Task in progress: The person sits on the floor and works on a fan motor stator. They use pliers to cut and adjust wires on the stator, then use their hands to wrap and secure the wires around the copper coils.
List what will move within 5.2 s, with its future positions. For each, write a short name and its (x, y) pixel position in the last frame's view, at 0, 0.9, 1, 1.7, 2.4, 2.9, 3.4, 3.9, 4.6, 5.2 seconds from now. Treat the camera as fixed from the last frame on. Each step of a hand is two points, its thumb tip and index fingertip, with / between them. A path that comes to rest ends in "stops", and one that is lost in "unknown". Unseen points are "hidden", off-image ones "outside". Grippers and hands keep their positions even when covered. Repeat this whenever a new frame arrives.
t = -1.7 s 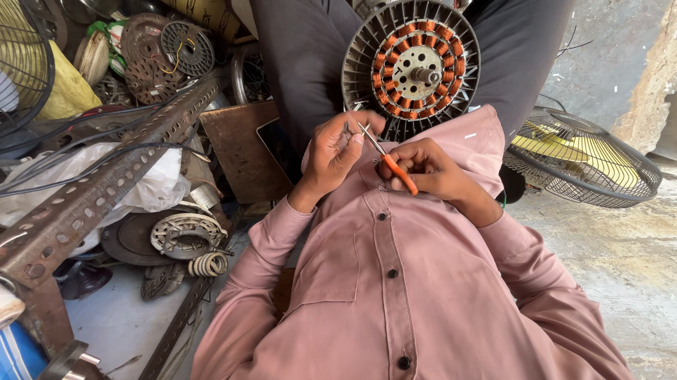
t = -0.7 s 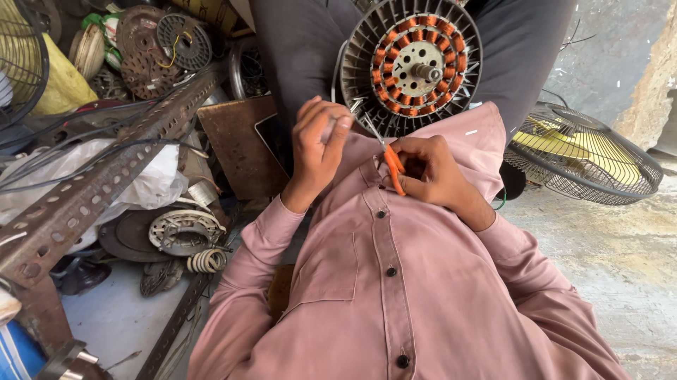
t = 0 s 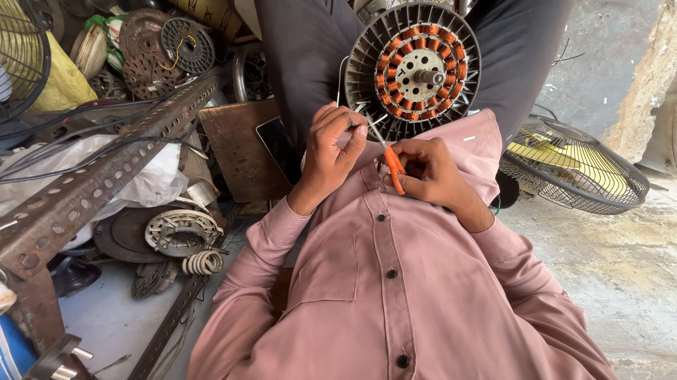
orange-handled scissors: (388, 154) (388, 156) (392, 155) (392, 151) (388, 150) (384, 155) (406, 139) (385, 151) stops
thin white wire sleeve: (341, 80) (348, 87) (347, 88) (318, 49) (329, 78) (333, 79) (321, 51) (318, 61) (330, 77) (340, 81)
left hand: (365, 126)/(361, 131) (366, 129)/(360, 137) (364, 130)/(358, 141) (347, 93)/(345, 89) (364, 119)/(361, 126) (368, 124)/(363, 126) (350, 93)/(349, 98) (353, 98)/(350, 101) (364, 115)/(360, 121) (366, 117)/(362, 125)
right hand: (389, 180)/(386, 165) (393, 184)/(388, 177) (396, 183)/(391, 179) (393, 178)/(388, 167) (387, 176)/(383, 161) (390, 179)/(380, 168) (417, 163)/(400, 163) (385, 178)/(385, 166) (387, 172)/(383, 157) (390, 174)/(386, 173)

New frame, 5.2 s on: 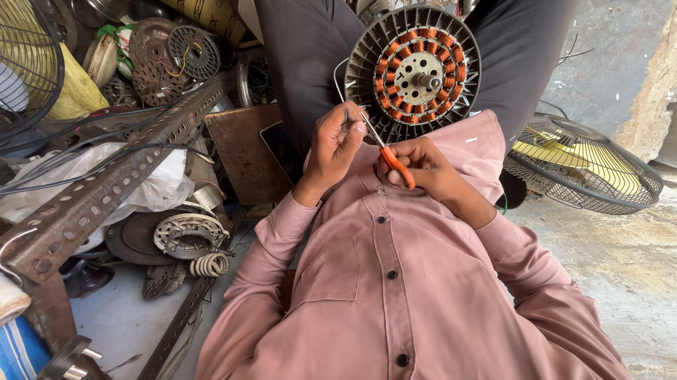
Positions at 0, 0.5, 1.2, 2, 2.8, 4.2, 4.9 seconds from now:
orange-handled scissors: (386, 154) (400, 142) (383, 154) (389, 145) (385, 154) (406, 140) (388, 150)
thin white wire sleeve: (337, 87) (317, 65) (329, 78) (319, 83) (339, 81) (321, 57) (331, 83)
left hand: (364, 122)/(360, 130) (350, 96)/(345, 96) (358, 110)/(355, 113) (360, 115)/(357, 119) (371, 124)/(360, 123) (354, 96)/(350, 92) (368, 120)/(363, 120)
right hand: (389, 178)/(386, 176) (414, 161)/(398, 164) (382, 178)/(380, 166) (387, 169)/(383, 159) (390, 180)/(382, 167) (418, 167)/(398, 159) (389, 172)/(385, 159)

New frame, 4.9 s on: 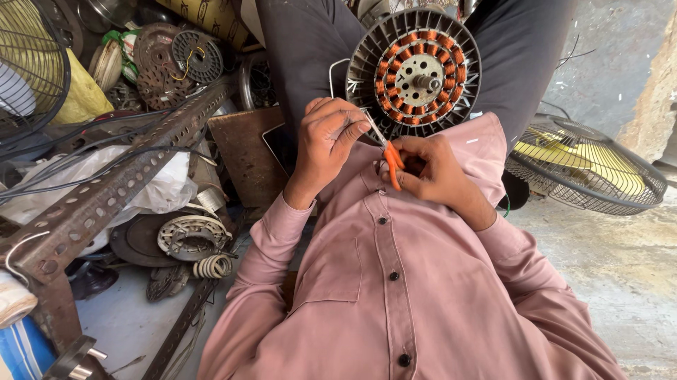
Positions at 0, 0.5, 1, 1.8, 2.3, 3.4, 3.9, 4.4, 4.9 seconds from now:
thin white wire sleeve: (331, 84) (325, 86) (348, 92) (309, 34) (305, 87) (316, 94) (326, 87) (299, 44) (293, 59)
left hand: (369, 121)/(363, 122) (366, 119)/(363, 118) (368, 126)/(359, 135) (358, 69)/(351, 66) (364, 118)/(359, 120) (368, 122)/(364, 128) (360, 111)/(354, 119) (357, 77)/(356, 73) (356, 86)/(351, 87)
right hand: (389, 173)/(386, 160) (388, 174)/(386, 163) (394, 182)/(388, 180) (406, 172)/(392, 168) (386, 177)/(384, 164) (391, 178)/(383, 166) (400, 177)/(391, 171) (405, 173)/(394, 170) (406, 171)/(394, 169)

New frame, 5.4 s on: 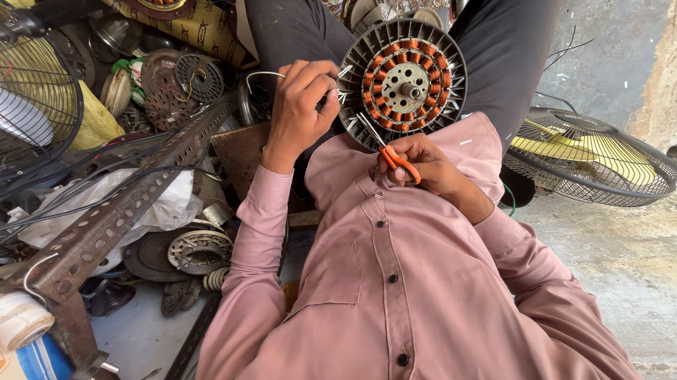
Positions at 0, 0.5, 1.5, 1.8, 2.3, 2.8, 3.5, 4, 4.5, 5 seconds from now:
thin white wire sleeve: (273, 74) (283, 81) (284, 134) (286, 136) (300, 135) (265, 93) (284, 142) (281, 137) (298, 123) (266, 97)
left hand: (335, 91)/(331, 92) (338, 91)/(336, 93) (348, 118)/(345, 122) (348, 116)/(348, 118) (351, 126)/(350, 134) (344, 78)/(340, 76) (354, 119)/(351, 124) (350, 119)/(352, 120) (356, 126)/(349, 133) (341, 87)/(337, 91)
right hand: (396, 175)/(385, 172) (395, 173)/(384, 171) (383, 169)/(377, 158) (379, 170)/(377, 159) (382, 179)/(379, 177) (392, 173)/(386, 172) (382, 171)/(377, 161) (377, 174)/(377, 162) (384, 176)/(383, 174) (396, 176)/(388, 173)

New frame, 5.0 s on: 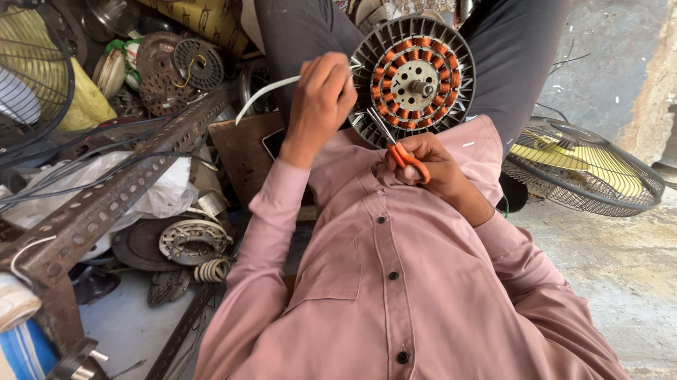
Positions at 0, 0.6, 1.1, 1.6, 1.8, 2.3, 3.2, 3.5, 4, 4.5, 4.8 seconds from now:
orange-handled scissors: (397, 150) (487, 87) (467, 99) (485, 82) (483, 85) (480, 83) (453, 92) (439, 66) stops
thin white wire sleeve: (273, 85) (248, 65) hidden hidden hidden hidden hidden hidden hidden hidden hidden
copper-wound fan stator in black housing: (413, 83) (413, 83) (413, 83) (413, 83) (413, 83) (413, 83) (413, 83) (413, 83) (413, 83) (392, 52) (393, 62)
left hand: (351, 80)/(346, 85) (244, 62)/(253, 64) unknown
right hand: (401, 174)/(392, 171) (476, 112)/(489, 98) (460, 128)/(464, 120) (467, 109)/(480, 94) (472, 110)/(485, 64) (458, 113)/(464, 91) (451, 101)/(466, 75) (430, 134)/(433, 118) (460, 92)/(463, 86) (452, 89)/(460, 74) (447, 91)/(457, 77)

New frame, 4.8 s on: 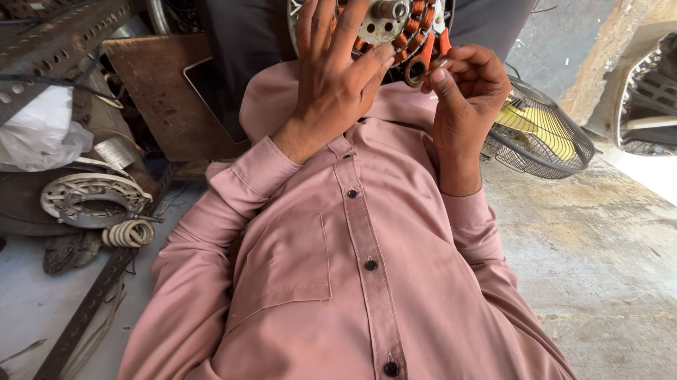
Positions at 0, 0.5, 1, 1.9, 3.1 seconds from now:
copper-wound fan stator in black housing: (377, 15) (387, 26) (388, 32) (392, 33) (387, 24)
left hand: (386, 60)/(386, 46) (402, 53)/(404, 39) (399, 52)/(404, 35) (387, 60)/(389, 41) (356, 55)/(348, 38)
right hand: (438, 70)/(453, 54) (433, 52)/(444, 49) (428, 44)/(439, 40) (410, 49)/(420, 46) (401, 56)/(410, 47)

